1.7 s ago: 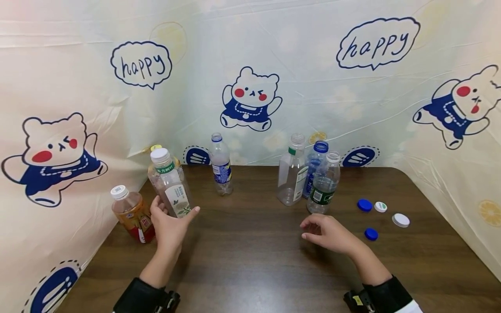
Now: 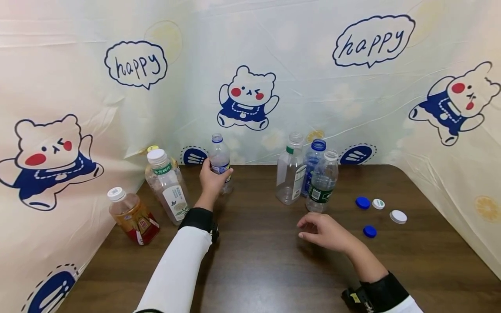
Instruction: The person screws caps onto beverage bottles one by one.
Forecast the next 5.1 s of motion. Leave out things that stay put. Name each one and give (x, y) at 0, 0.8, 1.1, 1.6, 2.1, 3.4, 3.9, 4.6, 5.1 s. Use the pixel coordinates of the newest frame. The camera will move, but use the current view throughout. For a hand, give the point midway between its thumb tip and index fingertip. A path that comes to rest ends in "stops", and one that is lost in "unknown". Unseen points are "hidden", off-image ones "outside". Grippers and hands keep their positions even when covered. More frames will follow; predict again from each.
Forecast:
clear bottle with blue and yellow label: (221, 166) (229, 174) (234, 179) (244, 192) (250, 209) (254, 233) (252, 231) (257, 230) (263, 232)
small blue bottle cap: (369, 230) (369, 230) (369, 230) (369, 230) (369, 230) (368, 231) (368, 232) (310, 201) (272, 187)
left hand: (221, 164) (229, 171) (237, 176) (247, 190) (254, 208) (259, 232) (257, 229) (262, 228) (268, 229)
right hand: (298, 233) (299, 235) (299, 235) (299, 236) (300, 236) (365, 235) (365, 237) (305, 208) (265, 195)

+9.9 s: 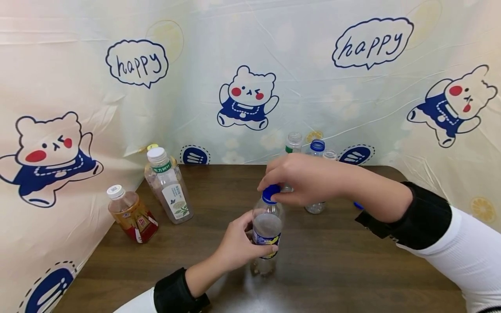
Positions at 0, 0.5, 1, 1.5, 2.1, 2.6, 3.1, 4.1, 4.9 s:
clear bottle with blue and yellow label: (267, 231) (267, 233) (269, 235) (268, 236) (268, 235) (268, 235) (268, 234) (255, 226) (252, 226)
small blue bottle cap: (271, 192) (271, 193) (273, 194) (273, 196) (273, 195) (273, 194) (273, 193) (253, 185) (248, 187)
left hand: (272, 231) (272, 232) (274, 234) (274, 235) (273, 234) (274, 235) (273, 233) (261, 223) (256, 224)
right hand: (265, 200) (265, 200) (267, 202) (267, 202) (269, 202) (269, 200) (269, 199) (278, 224) (283, 250)

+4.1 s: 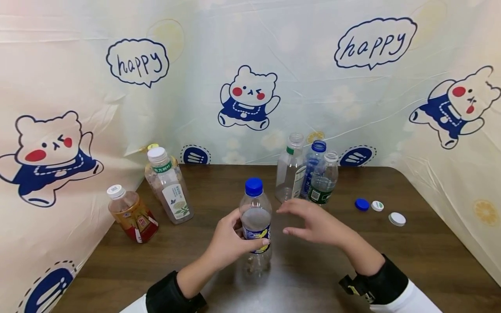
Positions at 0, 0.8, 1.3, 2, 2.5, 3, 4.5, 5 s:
clear bottle with blue and yellow label: (256, 227) (253, 227) (229, 190) (205, 166) stops
small blue bottle cap: (254, 186) (249, 187) (221, 155) (199, 137) stops
left hand: (261, 224) (257, 225) (231, 188) (205, 163) (203, 163) (207, 185) (286, 170) (288, 171)
right hand: (279, 225) (283, 252) (284, 254) (284, 255) (284, 255) (286, 255) (283, 258) (283, 258)

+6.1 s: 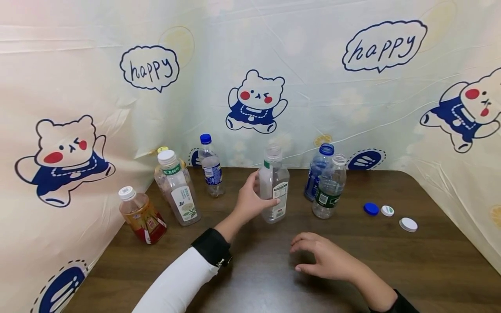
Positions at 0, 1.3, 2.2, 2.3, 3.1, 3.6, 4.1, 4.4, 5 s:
clear square bottle with green and white label: (273, 187) (268, 225) (267, 228) (268, 228) (267, 226) (269, 227) (272, 228) (275, 229) (278, 230)
large white bottle cap: (408, 224) (408, 224) (408, 224) (408, 224) (406, 224) (403, 226) (366, 220) (330, 191) (286, 187)
left hand: (269, 186) (262, 225) (262, 228) (263, 228) (262, 227) (263, 228) (267, 229) (270, 230) (271, 229)
right hand: (293, 263) (305, 265) (400, 222) (402, 218) (404, 226) (399, 228) (358, 226) (321, 199) (278, 198)

